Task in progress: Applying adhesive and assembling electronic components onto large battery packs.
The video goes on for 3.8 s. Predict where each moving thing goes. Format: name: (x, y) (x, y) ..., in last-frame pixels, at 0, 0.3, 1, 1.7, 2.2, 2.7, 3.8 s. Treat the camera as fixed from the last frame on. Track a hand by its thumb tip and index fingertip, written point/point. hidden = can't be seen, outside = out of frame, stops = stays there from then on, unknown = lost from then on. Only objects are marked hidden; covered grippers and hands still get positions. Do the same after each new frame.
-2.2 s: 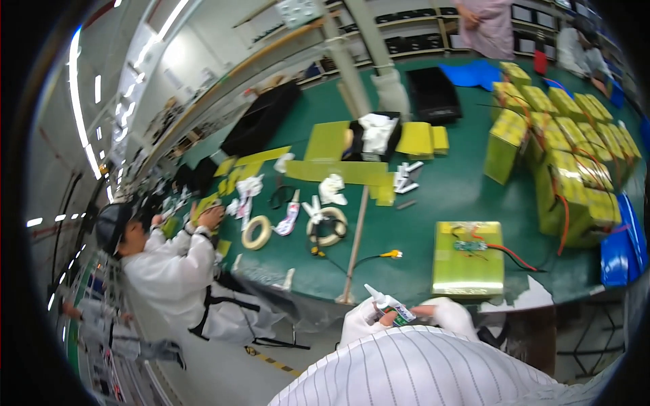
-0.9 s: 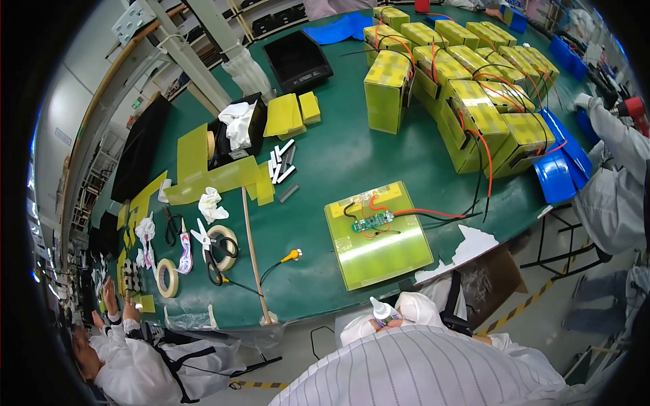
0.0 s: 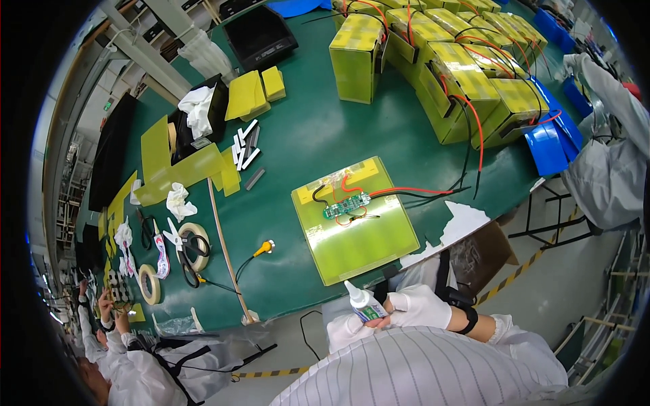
white and green Kafuter adhesive tube: (367, 304) (366, 292) (365, 289) (349, 298) (347, 302) (347, 303) (346, 308)
left hand: (376, 323)/(375, 319) (377, 322)/(373, 313) (375, 313)/(373, 301) (383, 317)/(378, 304) (392, 310)/(378, 302) (389, 308)/(376, 302) (387, 307)/(369, 302)
right hand: (380, 322)/(389, 312) (380, 311)/(388, 306) (384, 307)/(392, 303) (385, 299)/(386, 292) (382, 292)/(382, 288) stops

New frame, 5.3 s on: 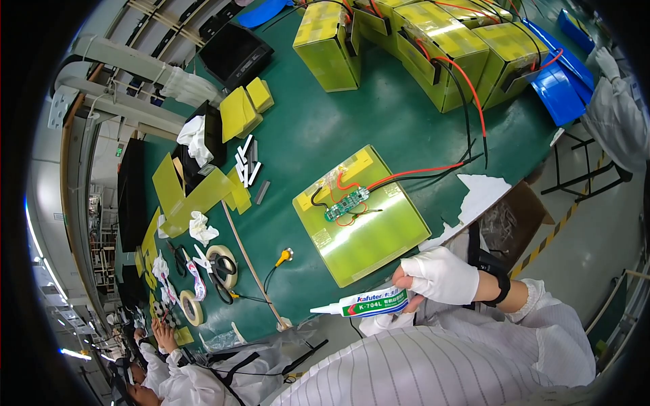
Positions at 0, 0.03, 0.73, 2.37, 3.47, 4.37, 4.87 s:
white and green Kafuter adhesive tube: (372, 303) (372, 304) (372, 303) (385, 304) (386, 286) (383, 291) (383, 291)

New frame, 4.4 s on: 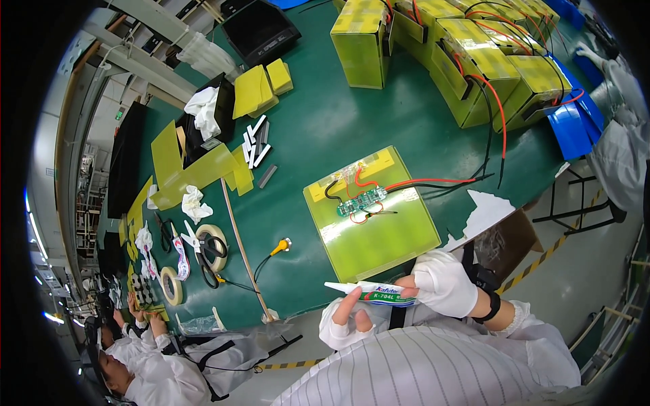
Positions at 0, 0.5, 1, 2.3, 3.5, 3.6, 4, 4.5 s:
white and green Kafuter adhesive tube: (380, 294) (380, 294) (376, 299) (352, 304) (353, 311) (353, 309) (360, 308) (358, 308)
left hand: (357, 308)/(351, 292) (360, 309)/(351, 295) (413, 313)/(398, 295) (380, 304)/(379, 297) (390, 304)/(386, 297) (391, 305)/(390, 300) (391, 304)/(384, 294) (387, 304)/(382, 294)

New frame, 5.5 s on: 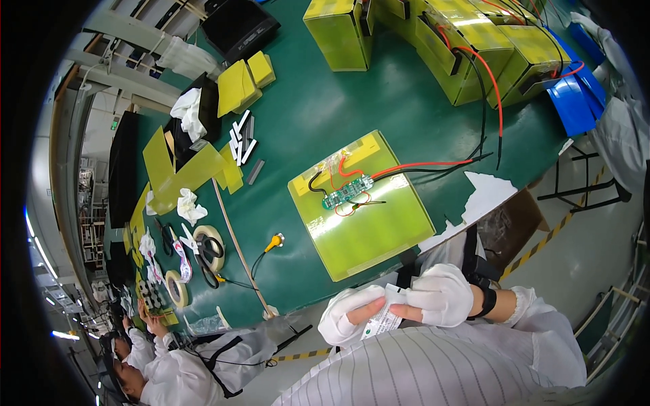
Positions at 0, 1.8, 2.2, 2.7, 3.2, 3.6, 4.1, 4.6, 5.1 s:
white and green Kafuter adhesive tube: (384, 317) (385, 287) (384, 286) (391, 288) (391, 286) (391, 286) (393, 289) (395, 281) hidden
left hand: (379, 313)/(382, 299) (389, 302)/(386, 299) (394, 303)/(390, 291) (399, 298)/(394, 290) (396, 298)/(394, 289) (400, 302)/(390, 292) (395, 302)/(392, 295) (387, 289)/(386, 282) (475, 187)/(476, 176)
right hand: (401, 313)/(401, 307) (397, 302)/(411, 290) (397, 302)/(409, 294) (401, 296)/(409, 285) (400, 294)/(413, 287) (401, 297)/(416, 288) (400, 303)/(415, 292) (401, 296)/(415, 287) (389, 252)/(391, 244)

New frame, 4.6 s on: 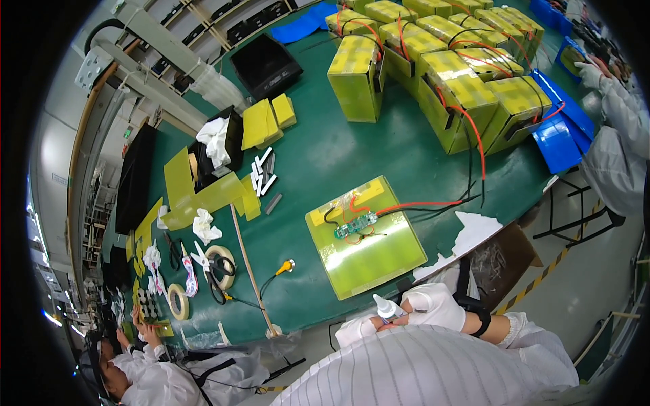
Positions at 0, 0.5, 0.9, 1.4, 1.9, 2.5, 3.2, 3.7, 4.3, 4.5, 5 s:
white and green Kafuter adhesive tube: (390, 312) hidden hidden hidden (388, 310) (391, 323) (401, 326) stops
left hand: (382, 320)/(382, 314) (460, 229)/(462, 220) (466, 235)/(468, 226) (449, 258)/(451, 248) (397, 326)/(395, 316) (399, 333)/(400, 331) (410, 332)/(411, 326) (406, 331)/(407, 324) stops
right hand: (395, 323)/(408, 316) (385, 290)/(388, 283) (392, 292)/(393, 287) (397, 309)/(396, 307) (399, 317)/(404, 311) (408, 333)/(413, 326) (414, 329)/(418, 323) stops

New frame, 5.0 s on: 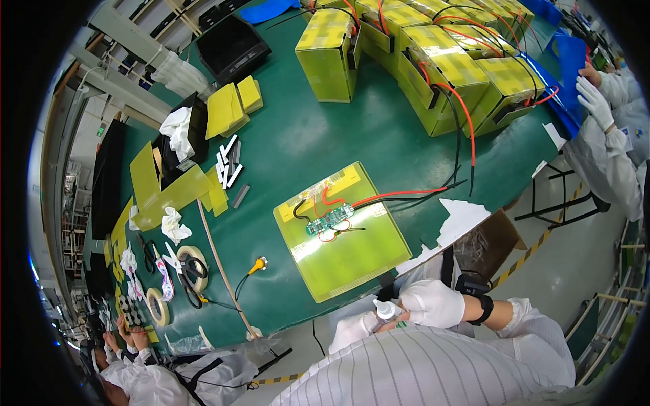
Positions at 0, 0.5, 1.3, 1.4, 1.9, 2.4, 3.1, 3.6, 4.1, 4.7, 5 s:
white and green Kafuter adhesive tube: (389, 314) (384, 315) (390, 318) (390, 318) (385, 316) (263, 330) (252, 267) (259, 271) (266, 276) (226, 317) (207, 314)
large crumpled white tissue wad: (177, 131) (177, 131) (177, 131) (177, 131) (177, 131) (177, 131) (176, 135) (178, 134) (171, 134) (142, 157) (142, 157)
left hand: (394, 319)/(393, 310) (389, 321)/(391, 315) (398, 324)/(398, 321) (399, 325)/(398, 321) (395, 325)/(390, 318) (278, 345)/(267, 345) (259, 275)/(265, 261) (289, 272)/(302, 264) (277, 292)/(273, 276) (234, 319)/(235, 306) (215, 304)/(217, 294)
right hand: (402, 318)/(409, 310) (394, 323)/(405, 310) (396, 323)/(409, 314) (397, 324)/(411, 314) (390, 329)/(400, 313) (414, 350)/(422, 326) (175, 160)/(176, 160) (180, 149)/(183, 148) (177, 171)/(179, 163) unknown

